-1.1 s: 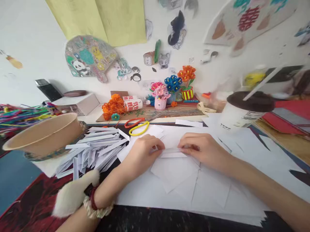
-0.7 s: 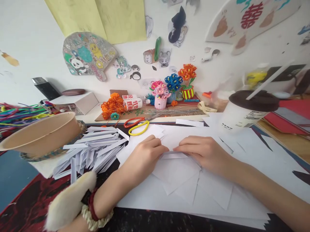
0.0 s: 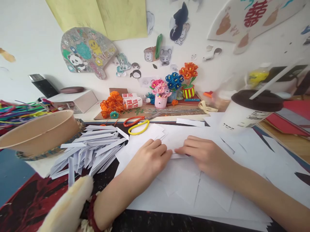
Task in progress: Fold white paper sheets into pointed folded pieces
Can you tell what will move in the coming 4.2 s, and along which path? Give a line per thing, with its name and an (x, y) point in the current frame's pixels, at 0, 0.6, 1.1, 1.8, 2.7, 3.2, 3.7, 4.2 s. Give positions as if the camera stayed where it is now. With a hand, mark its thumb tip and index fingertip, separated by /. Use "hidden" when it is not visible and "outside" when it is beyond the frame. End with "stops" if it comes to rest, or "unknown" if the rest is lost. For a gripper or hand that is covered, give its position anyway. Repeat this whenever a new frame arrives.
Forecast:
small creased white paper strip: (176, 155) (175, 156) (176, 155) (174, 156) (173, 156) (173, 156) (172, 157) (169, 156)
left hand: (169, 159)/(168, 158) (169, 158)/(167, 158) (166, 159)/(168, 158) (167, 155)/(173, 156) (168, 156)/(168, 162) (168, 158)/(167, 162) (161, 159)/(166, 157) (158, 155)/(162, 158)
right hand: (189, 148)/(176, 155) (182, 152)/(186, 162) (187, 151)/(177, 156) (180, 152)/(172, 153) (180, 153)/(176, 158) (180, 152)/(175, 158) (179, 153)/(177, 159) (180, 153)/(177, 160)

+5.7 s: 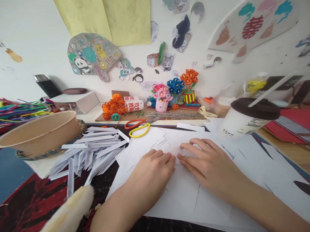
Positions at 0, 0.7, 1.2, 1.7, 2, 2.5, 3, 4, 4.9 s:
small creased white paper strip: (178, 160) (180, 159) (173, 154) (177, 156) (175, 157) (174, 157) (176, 157) (191, 159) (180, 118)
left hand: (172, 168)/(173, 167) (172, 167)/(171, 168) (169, 161)/(169, 157) (166, 162)/(166, 167) (166, 164)/(161, 171) (175, 161)/(168, 165) (167, 159)/(168, 163) (166, 173)/(163, 167) (177, 121)/(172, 132)
right hand: (184, 158)/(180, 160) (189, 153)/(189, 163) (181, 156)/(182, 161) (186, 159)/(185, 169) (185, 161)/(183, 166) (179, 159)/(176, 165) (188, 155)/(183, 166) (193, 143)/(190, 153) (178, 120)/(174, 131)

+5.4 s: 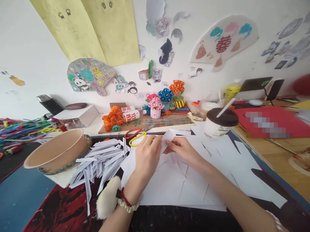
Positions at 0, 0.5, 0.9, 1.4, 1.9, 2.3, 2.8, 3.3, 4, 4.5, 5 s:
small creased white paper strip: (167, 139) (172, 137) (166, 158) (163, 155) (165, 152) (165, 153) (165, 153) (166, 154) (169, 155) (170, 159) (171, 151)
left hand: (159, 141)/(162, 138) (167, 146)/(171, 139) (166, 141)/(167, 144) (163, 139)/(161, 147) (163, 140)/(162, 150) (163, 140)/(162, 151) (164, 141)/(161, 152) (166, 141)/(163, 152) (166, 141)/(165, 149) (163, 141)/(161, 151) (168, 144)/(164, 154)
right hand: (165, 140)/(163, 147) (170, 134)/(168, 147) (161, 147)/(170, 158) (164, 145)/(165, 146) (168, 142)/(168, 145) (167, 143)/(168, 147) (168, 143)/(169, 148) (169, 143)/(168, 148) (170, 141)/(171, 146) (168, 142)/(169, 147) (172, 138)/(173, 143)

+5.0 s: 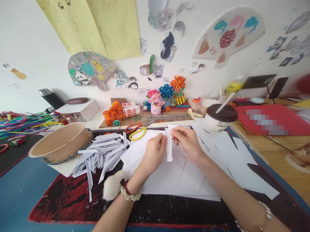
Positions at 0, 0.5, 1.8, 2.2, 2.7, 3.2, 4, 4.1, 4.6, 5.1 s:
small creased white paper strip: (169, 144) (172, 140) (171, 135) (168, 142) (171, 140) (170, 136) (175, 137) (176, 136) (173, 133) (171, 134)
left hand: (166, 137)/(162, 147) (168, 139)/(164, 149) (168, 140)/(166, 149) (165, 139)/(166, 146) (167, 140)/(167, 146) (163, 136)/(163, 143) (166, 140)/(168, 145) (167, 140)/(168, 145) (168, 140)/(168, 139) (172, 142)/(170, 139)
right hand: (171, 132)/(172, 136) (175, 128)/(175, 132) (173, 127)/(174, 134) (166, 135)/(170, 141) (172, 130)/(174, 135) (177, 126)/(175, 129) (179, 125)/(180, 127) (181, 124)/(182, 126) (170, 133)/(168, 135) (168, 137)/(164, 133)

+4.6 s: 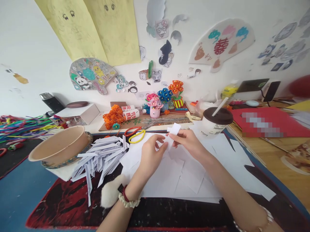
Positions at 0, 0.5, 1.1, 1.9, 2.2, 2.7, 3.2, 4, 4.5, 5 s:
small creased white paper strip: (172, 135) (169, 137) (169, 152) (168, 149) (169, 149) (171, 150) (173, 149) (175, 148) (177, 149) (177, 150)
left hand: (167, 143)/(166, 141) (170, 144)/(169, 141) (164, 140)/(164, 139) (159, 140)/(166, 138) (164, 140)/(164, 137) (164, 139)/(163, 141) (167, 141)/(164, 141) (170, 143)/(166, 148) (171, 143)/(167, 147) (167, 139)/(165, 144)
right hand: (169, 135)/(167, 137) (167, 140)/(163, 136) (165, 144)/(172, 150) (166, 137)/(169, 145) (165, 139)/(173, 146) (164, 144)/(181, 147) (167, 142)/(169, 147) (168, 139)/(174, 148) (169, 143)/(180, 148) (168, 144)/(184, 147)

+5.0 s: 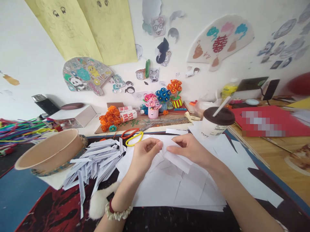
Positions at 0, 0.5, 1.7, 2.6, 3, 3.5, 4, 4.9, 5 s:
small creased white paper strip: (176, 155) (176, 154) (172, 159) (178, 165) (178, 164) (177, 163) (176, 161) (166, 128) (168, 128)
left hand: (165, 143)/(163, 148) (164, 143)/(164, 148) (164, 144)/(163, 151) (163, 143)/(163, 151) (165, 144)/(163, 149) (164, 144)/(163, 151) (163, 144)/(158, 156) (157, 137)/(153, 140) (160, 138)/(156, 141)
right hand: (167, 148)/(184, 151) (167, 148)/(186, 149) (165, 148)/(171, 155) (166, 153)/(173, 159) (166, 153)/(178, 158) (166, 152)/(176, 158) (166, 148)/(174, 156) (169, 137)/(168, 131) (166, 141)/(165, 139)

